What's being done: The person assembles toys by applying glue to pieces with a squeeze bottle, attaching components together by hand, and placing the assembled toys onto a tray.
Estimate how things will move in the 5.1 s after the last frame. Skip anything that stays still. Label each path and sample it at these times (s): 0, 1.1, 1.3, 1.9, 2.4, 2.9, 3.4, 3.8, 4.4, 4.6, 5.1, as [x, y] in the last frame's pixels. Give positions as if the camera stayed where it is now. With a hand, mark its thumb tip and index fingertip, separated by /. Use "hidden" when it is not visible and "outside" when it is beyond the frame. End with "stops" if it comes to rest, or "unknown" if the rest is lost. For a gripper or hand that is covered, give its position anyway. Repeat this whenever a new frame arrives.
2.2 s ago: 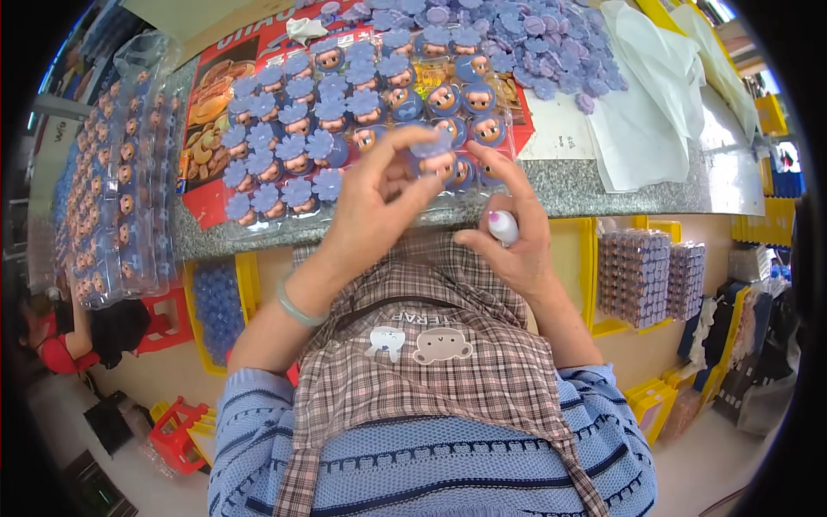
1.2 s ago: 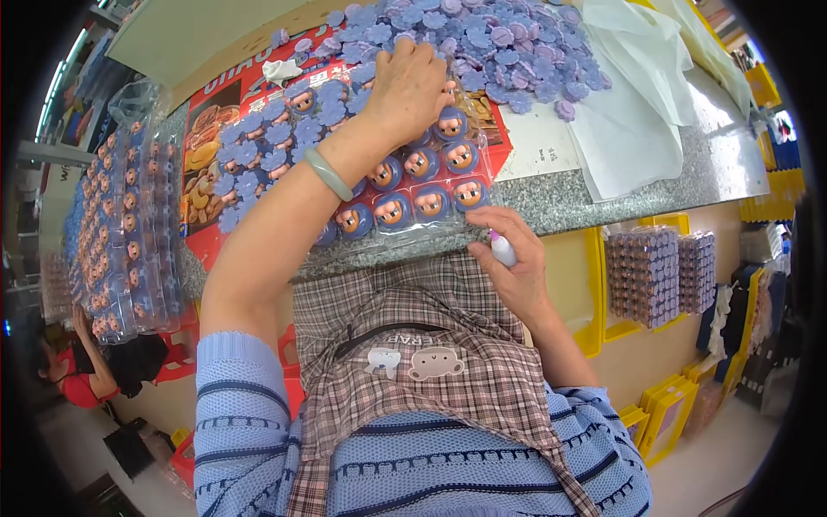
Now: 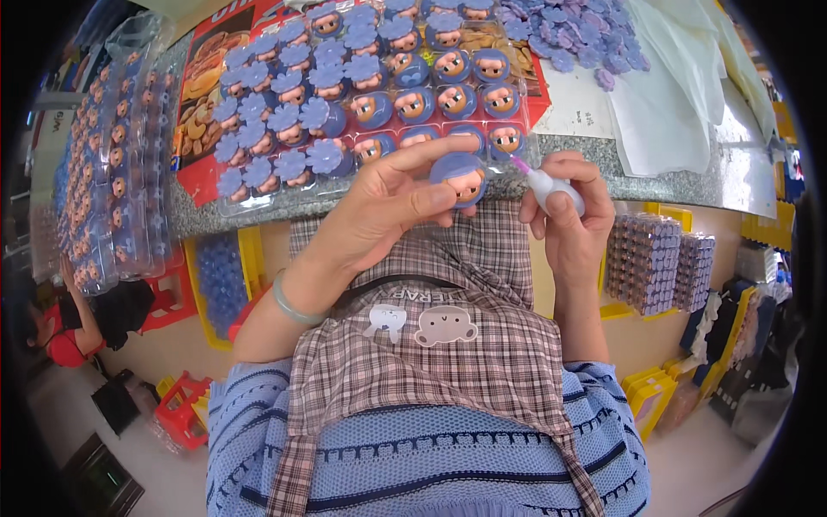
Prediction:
white squeeze glue bottle with pink nozzle: [553, 191] [543, 206] [545, 209] [536, 222] [535, 223] [538, 217] [550, 219] [542, 219] [576, 166] [566, 138] [578, 66]
round blue doll head: [457, 178] [450, 197] [449, 196] [437, 183] [432, 181] [443, 192] [445, 195] [437, 187] stops
left hand: [450, 180]/[470, 147] [435, 197]/[456, 163] [435, 193]/[453, 165] [435, 194]/[435, 154] [432, 191]/[433, 149] [432, 197]/[445, 156] [433, 199]/[451, 163] [429, 196]/[435, 152] [428, 193]/[437, 152] [421, 198]/[430, 158] [422, 195]/[432, 158]
right hand: [544, 193]/[552, 164] [544, 216]/[560, 166] [541, 219]/[563, 173] [506, 231]/[548, 196] [505, 233]/[549, 196] [524, 227]/[548, 179] [537, 230]/[566, 183] [533, 229]/[558, 179] [565, 171]/[580, 141] [548, 136]/[560, 122] [567, 62]/[581, 54]

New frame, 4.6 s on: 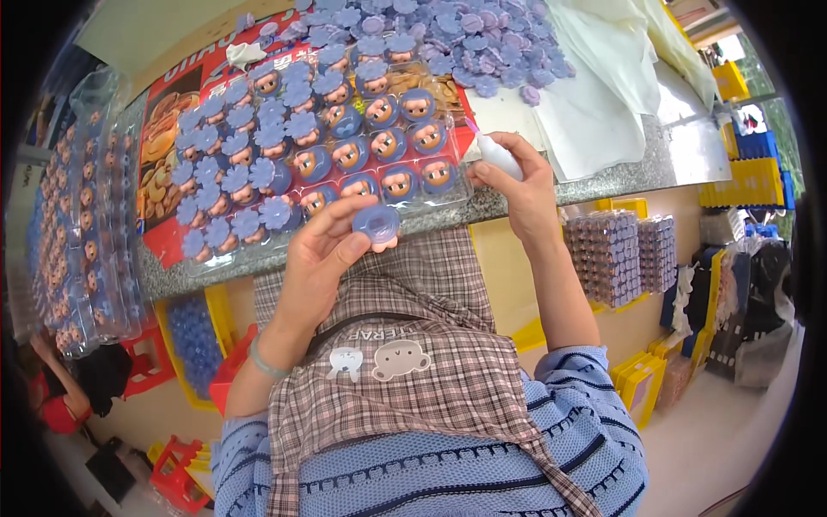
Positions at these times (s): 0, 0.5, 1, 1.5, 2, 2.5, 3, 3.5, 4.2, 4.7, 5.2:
white squeeze glue bottle with pink nozzle: [498, 156] [505, 85] [543, 137] [493, 211] [463, 238] [453, 234] [441, 231] [440, 224] [433, 248] [438, 246] [485, 126]
round blue doll head: [376, 226] [378, 225] [383, 230] [396, 226] [396, 231] [391, 228] [401, 225] [400, 218] [401, 229] [403, 232] [424, 131]
purple flower-shaped cap: hidden hidden [514, 140] [453, 229] [416, 242] [406, 234] hidden hidden hidden hidden [436, 115]
left hand: [366, 236]/[371, 197] [366, 233]/[373, 197] [368, 237]/[379, 198] [383, 243]/[392, 197] [389, 255]/[393, 209] [389, 250]/[396, 206] [399, 249]/[390, 204] [395, 233]/[394, 196] [398, 249]/[394, 194] [399, 256]/[388, 204] [347, 232]/[330, 166]
right hand: [479, 158]/[490, 142] [494, 83]/[507, 73] [511, 137]/[507, 122] [459, 229]/[452, 194] [424, 241]/[417, 221] [417, 237]/[412, 215] [416, 236]/[412, 208] [413, 230]/[413, 199] [400, 258]/[401, 201] [396, 262]/[398, 202] [432, 136]/[444, 116]

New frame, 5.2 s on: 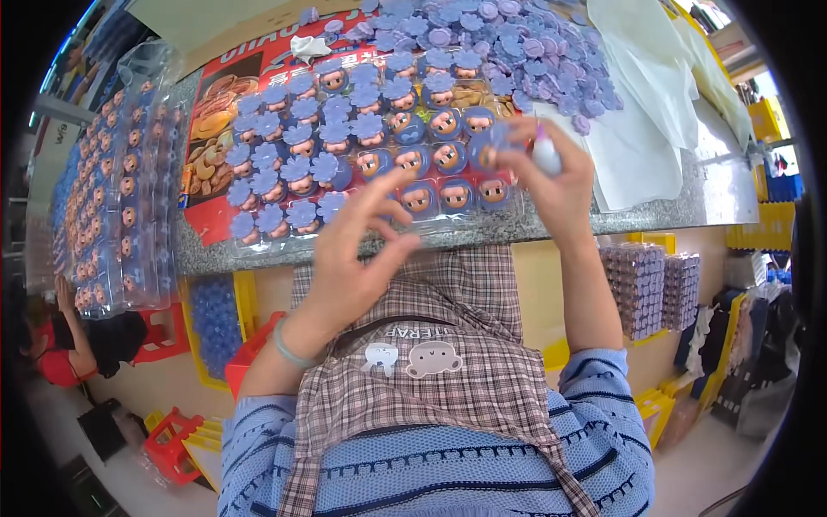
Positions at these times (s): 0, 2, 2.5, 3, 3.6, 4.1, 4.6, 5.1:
round blue doll head: [488, 150] [505, 86] stops
purple flower-shaped cap: [500, 137] [505, 80] stops
right hand: [496, 156]/[509, 139] [663, 474]/[771, 394] unknown

